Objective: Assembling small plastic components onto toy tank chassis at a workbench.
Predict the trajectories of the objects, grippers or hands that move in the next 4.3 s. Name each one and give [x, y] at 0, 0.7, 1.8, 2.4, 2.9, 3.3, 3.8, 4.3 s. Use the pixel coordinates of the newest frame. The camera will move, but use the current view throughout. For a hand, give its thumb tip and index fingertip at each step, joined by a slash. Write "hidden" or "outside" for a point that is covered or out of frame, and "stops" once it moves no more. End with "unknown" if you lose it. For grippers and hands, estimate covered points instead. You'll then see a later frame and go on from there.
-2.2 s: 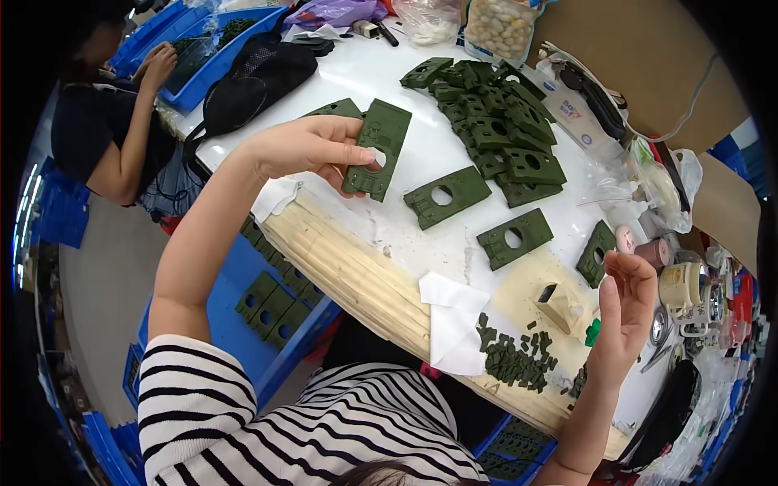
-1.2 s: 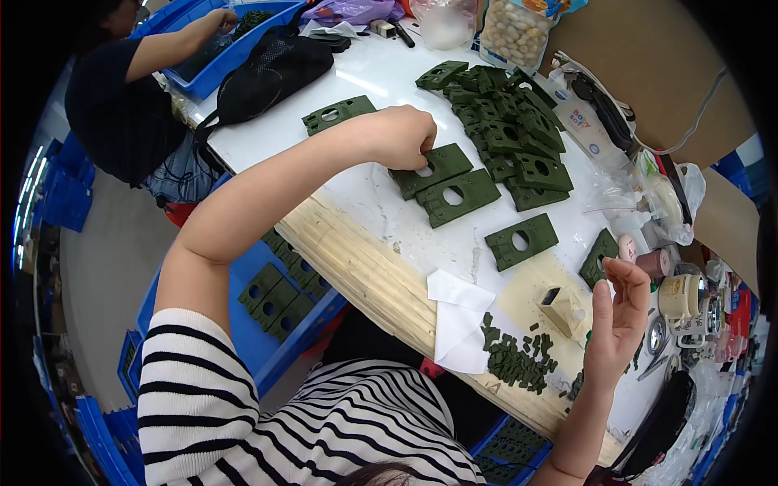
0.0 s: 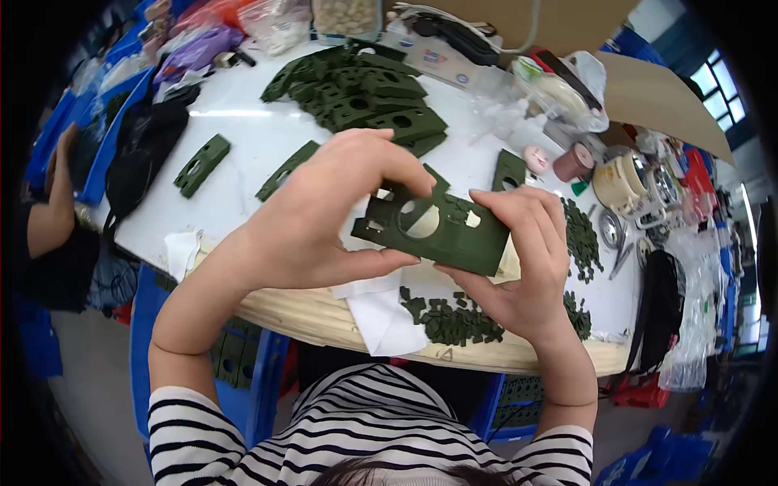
green toy tank chassis: [432, 226] [404, 193] [413, 208] [410, 226] [413, 234] [412, 236] stops
small green plastic hatch piece: hidden hidden [519, 203] [464, 221] [459, 223] [455, 225] stops
left hand: [402, 257]/[426, 185] [400, 214]/[412, 159] [416, 247]/[423, 171] [415, 266]/[423, 190] [418, 273]/[430, 200] [419, 277]/[430, 204] [418, 277]/[429, 210] [419, 280]/[428, 213]
right hand: [452, 257]/[481, 196] [579, 191]/[582, 191] [527, 213]/[524, 191] [473, 223]/[466, 217] [467, 234]/[467, 227] [465, 236]/[465, 232] stops

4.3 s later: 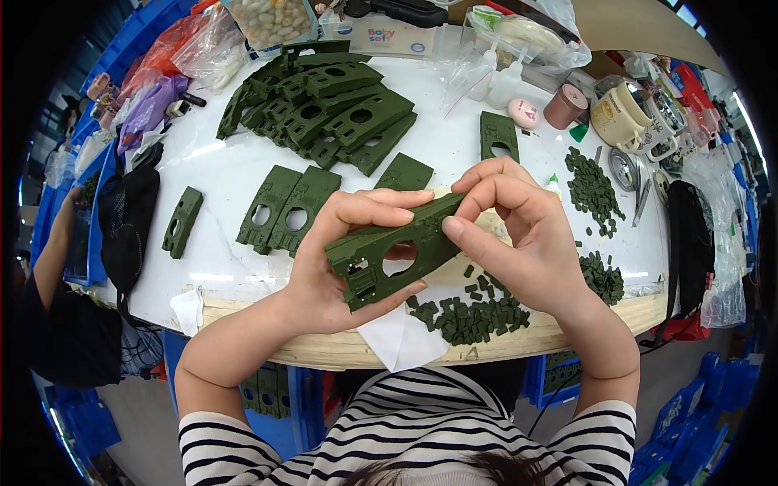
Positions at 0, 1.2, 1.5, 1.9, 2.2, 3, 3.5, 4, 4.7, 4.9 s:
green toy tank chassis: [396, 250] [356, 177] [357, 180] [354, 176] [355, 174] [354, 172] [359, 180] [404, 229] [421, 272] [421, 272]
small green plastic piece: hidden hidden hidden hidden hidden hidden hidden [474, 202] [461, 226] [461, 224]
left hand: [419, 289]/[406, 218] [368, 204]/[351, 133] [373, 209]/[355, 135] [366, 203]/[352, 131] [369, 198]/[352, 125] [375, 203]/[343, 135] [376, 210]/[354, 137] [405, 267]/[416, 169] [412, 313]/[445, 212] [412, 314]/[445, 211]
right hand: [452, 232]/[461, 228] [440, 310]/[442, 300] [435, 320]/[439, 308] [439, 301]/[442, 293] [436, 290]/[441, 281] [451, 305]/[446, 301] [466, 259]/[469, 257] [487, 209]/[469, 181] [470, 235]/[460, 222] [468, 241]/[465, 220]

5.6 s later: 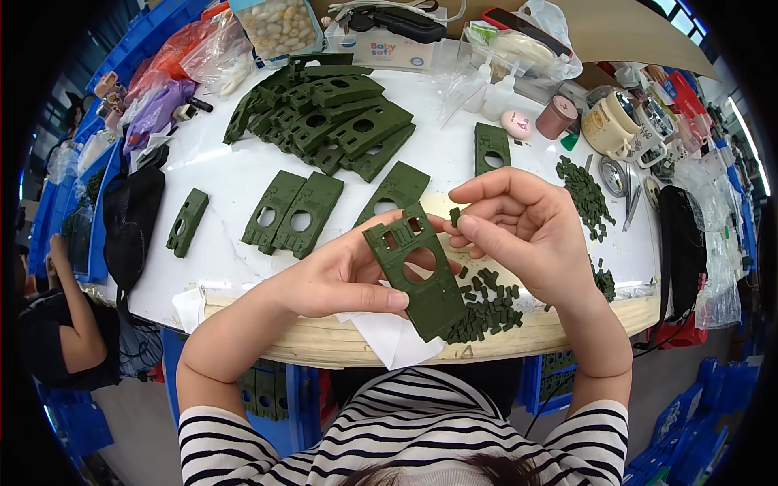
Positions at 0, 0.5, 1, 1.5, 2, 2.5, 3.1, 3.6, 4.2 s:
green toy tank chassis: [418, 270] [416, 266] [421, 268] [417, 270] [417, 271] [415, 272] [420, 293] [401, 255] [379, 242]
small green plastic piece: [455, 216] [442, 250] [425, 265] [417, 265] [416, 265] [414, 267] hidden hidden hidden
left hand: [409, 307]/[444, 217] [411, 307]/[438, 220] [422, 308]/[441, 224] [421, 310]/[439, 228] [421, 310]/[439, 230] [421, 311]/[438, 230] [401, 300]/[441, 271] [400, 314]/[398, 200] [386, 278]/[400, 201]
right hand: [467, 223]/[455, 203] [457, 257]/[445, 237] [442, 269]/[442, 260] [432, 276]/[441, 266] [432, 273]/[440, 264] [429, 274]/[441, 264] [455, 313]/[436, 199] [429, 297]/[452, 213] [576, 249]/[579, 241]

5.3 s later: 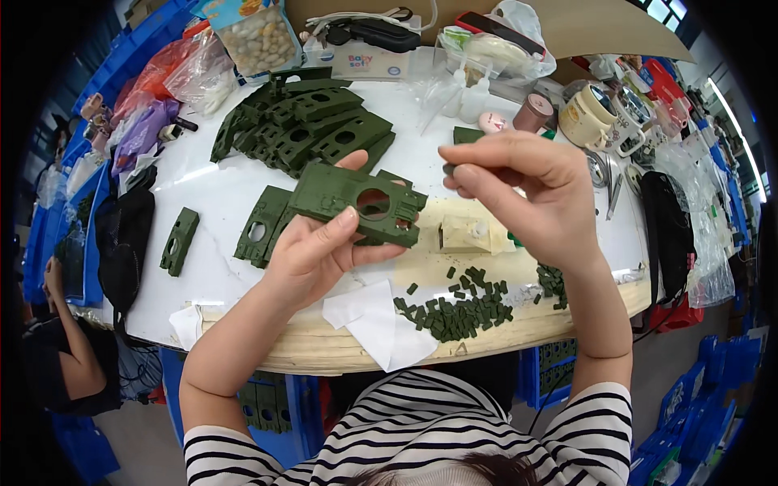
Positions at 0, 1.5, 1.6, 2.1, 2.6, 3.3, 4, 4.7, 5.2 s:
green toy tank chassis: [357, 204] [365, 219] [365, 220] [365, 220] [365, 220] [350, 206] [348, 210] [353, 219] [352, 219]
small green plastic piece: [449, 169] [420, 248] [420, 249] [418, 249] [414, 251] hidden hidden hidden hidden
left hand: [352, 201]/[362, 153] [376, 236]/[375, 168] [377, 235]/[376, 168] [379, 236]/[377, 167] [376, 234]/[377, 170] [355, 223]/[346, 148] [351, 232]/[339, 147] [362, 244]/[344, 153] [362, 240]/[350, 157]
right hand: [463, 175]/[449, 155] [434, 253]/[438, 244] [432, 252]/[438, 245] [431, 254]/[437, 245] [430, 254]/[441, 245] [434, 256]/[408, 238] [426, 263]/[422, 234] [425, 259]/[423, 237] [422, 258]/[420, 240]

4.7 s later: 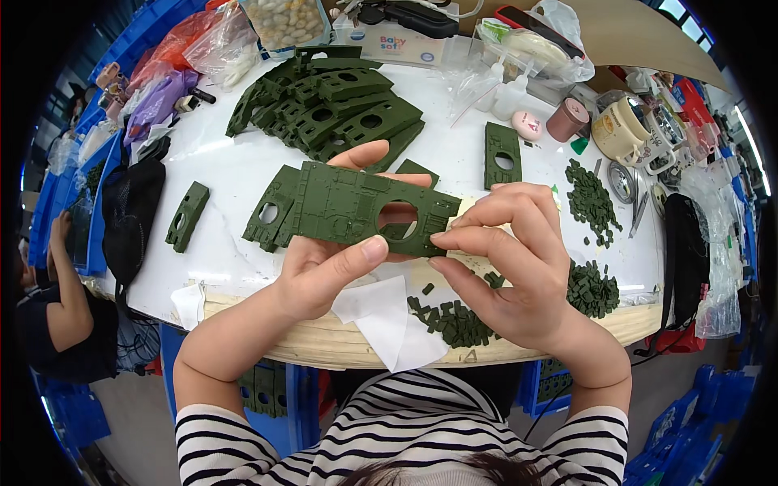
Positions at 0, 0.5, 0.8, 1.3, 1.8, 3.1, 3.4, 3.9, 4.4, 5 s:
green toy tank chassis: [376, 210] [379, 209] [371, 203] [383, 242] [387, 246] [225, 211] [237, 213] [249, 200] stops
green toy tank chassis: [187, 216] [187, 216] [187, 216] [187, 216] [187, 216] [187, 216] [189, 212] [191, 206] [360, 126] [425, 199]
left hand: [385, 241]/[373, 137] [385, 236]/[378, 142] [376, 217]/[388, 135] [374, 238]/[427, 198] [378, 241]/[428, 207] [237, 191]/[234, 173] [245, 203]/[242, 180] [193, 231]/[173, 201] [328, 182]/[324, 104] [401, 233]/[398, 166]
right hand: [448, 261]/[451, 239] [445, 260]/[447, 242] [448, 274]/[467, 234] [446, 275]/[445, 256] [444, 278]/[445, 266] [470, 225]/[476, 220] [479, 214]/[484, 205] [498, 200]/[504, 190] [585, 161]/[590, 157] [570, 183]/[576, 179]

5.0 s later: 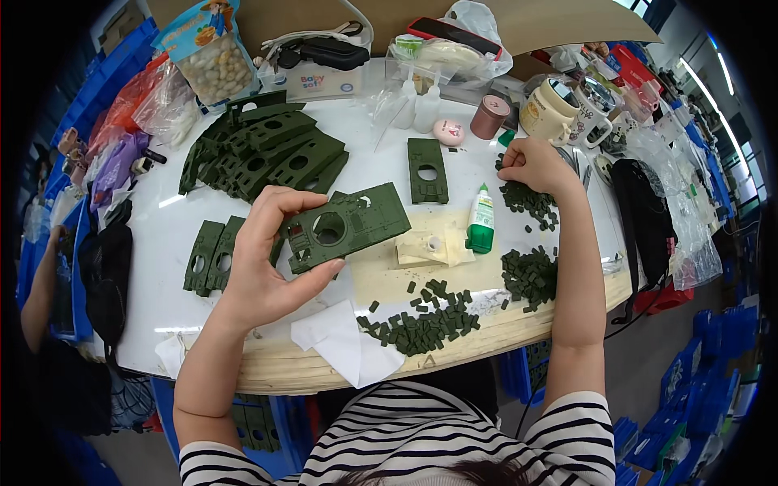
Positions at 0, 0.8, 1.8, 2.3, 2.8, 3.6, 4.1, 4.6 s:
green toy tank chassis: [346, 227] [343, 218] [339, 214] [337, 218] [345, 233] [348, 242] stops
small green plastic hatch piece: hidden hidden [419, 201] [418, 206] [402, 217] [390, 224] stops
left hand: [333, 262]/[318, 203] [338, 268]/[317, 203] [341, 272]/[322, 205] [342, 274]/[324, 209] [357, 280]/[330, 230] [358, 285]/[337, 236] [364, 285]/[339, 236] [366, 286]/[339, 240]
right hand: [505, 177]/[511, 171] [504, 177]/[507, 168] [430, 202]/[419, 195] [424, 210]/[415, 196] [412, 218]/[408, 210] [401, 233]/[402, 227] stops

